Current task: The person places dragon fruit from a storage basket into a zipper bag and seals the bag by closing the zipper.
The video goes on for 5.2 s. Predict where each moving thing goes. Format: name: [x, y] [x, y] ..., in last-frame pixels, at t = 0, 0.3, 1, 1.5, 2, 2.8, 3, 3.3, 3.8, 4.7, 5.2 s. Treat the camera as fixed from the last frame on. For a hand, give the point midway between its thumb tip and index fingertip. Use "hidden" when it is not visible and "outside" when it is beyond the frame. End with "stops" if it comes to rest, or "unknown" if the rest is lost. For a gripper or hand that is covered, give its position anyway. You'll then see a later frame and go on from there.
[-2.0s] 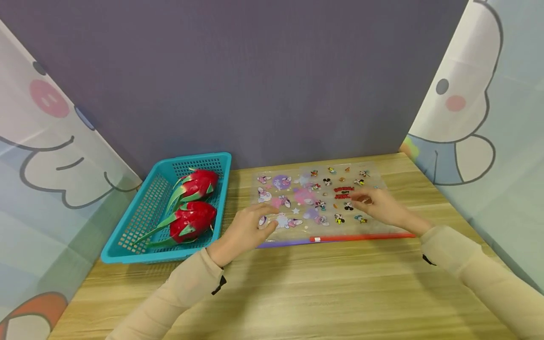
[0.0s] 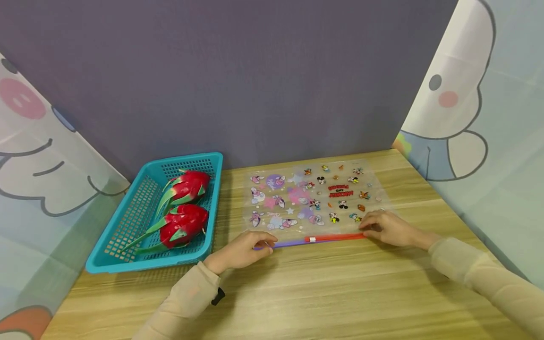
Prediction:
clear bag with red zipper: [342, 200] [342, 200] [338, 194] [332, 192] [324, 203] [315, 207] [316, 207] [319, 207] [312, 198] [314, 185] [315, 188]
left hand: [274, 249] [273, 250] [271, 250] [276, 240] [281, 217] [283, 208] [280, 205] [281, 202] [273, 203] [271, 201] [279, 209]
right hand: [365, 236] [364, 235] [357, 226] [346, 221] [321, 227] [293, 224] [291, 225] [297, 220] [327, 186] [343, 160] [333, 168]

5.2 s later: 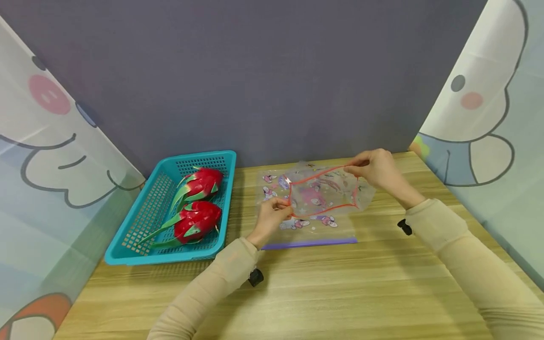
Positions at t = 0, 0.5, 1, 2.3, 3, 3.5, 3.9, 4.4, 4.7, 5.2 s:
left hand: [292, 209] [300, 215] [300, 215] [235, 227] [199, 218] stops
right hand: [349, 169] [345, 170] [340, 173] [343, 178] stops

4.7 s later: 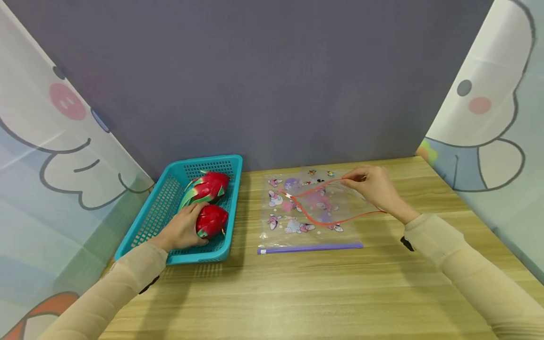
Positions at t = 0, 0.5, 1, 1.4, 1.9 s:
red dragon fruit: [207, 222] [208, 220] [208, 211] [206, 194] [226, 187]
left hand: [204, 225] [206, 223] [201, 215] [200, 197] [221, 191]

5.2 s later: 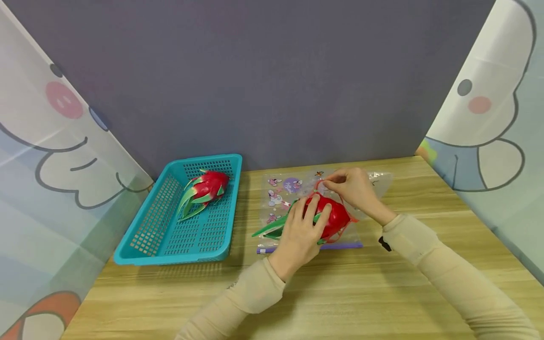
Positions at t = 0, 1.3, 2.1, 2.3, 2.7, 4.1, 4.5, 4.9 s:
clear bag with red zipper: [347, 196] [352, 189] [333, 198] [333, 198] [331, 193] [321, 193] [321, 199] [318, 204]
red dragon fruit: [323, 217] [326, 219] [318, 214] [317, 213] [316, 209] [318, 199] [317, 201] [315, 207]
left hand: [327, 225] [333, 223] [323, 219] [322, 217] [320, 212] [318, 204] [322, 199] [325, 201]

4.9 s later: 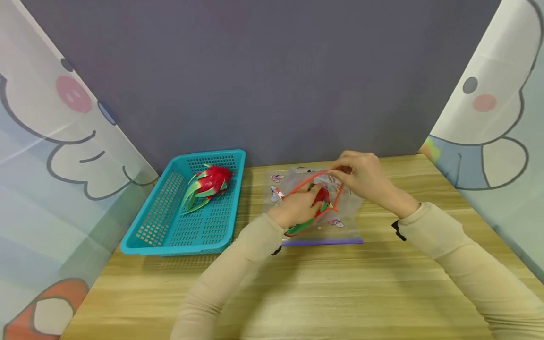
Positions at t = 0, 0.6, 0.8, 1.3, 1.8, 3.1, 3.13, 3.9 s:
clear bag with red zipper: [318, 198] [315, 201] [315, 201] [317, 200] [320, 191] [314, 168] [314, 167] [314, 161]
red dragon fruit: [315, 202] [310, 207] [313, 208] [313, 204] [316, 194] [313, 182] stops
left hand: [325, 196] [288, 209] [292, 213] [290, 203] [285, 183] [271, 149] [271, 148] [266, 122]
right hand: [331, 173] [329, 172] [329, 173] [335, 172] [351, 171] [360, 146] [360, 145] [371, 116]

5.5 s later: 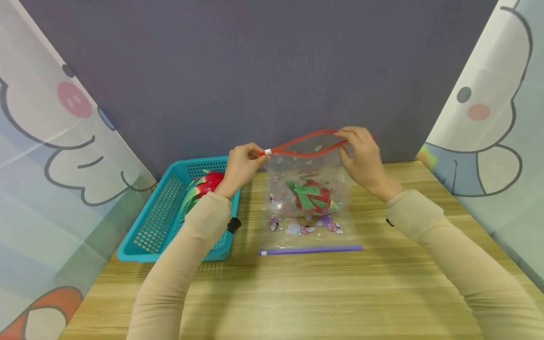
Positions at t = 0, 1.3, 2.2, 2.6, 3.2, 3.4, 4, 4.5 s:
clear bag with red zipper: [310, 178] [309, 192] stops
left hand: [267, 157] [270, 169] [271, 170] [271, 171] [267, 173] [266, 173] [265, 175] [262, 176]
right hand: [341, 137] [268, 169] [281, 168] [288, 168] [294, 168] [297, 167] [307, 166] [314, 165]

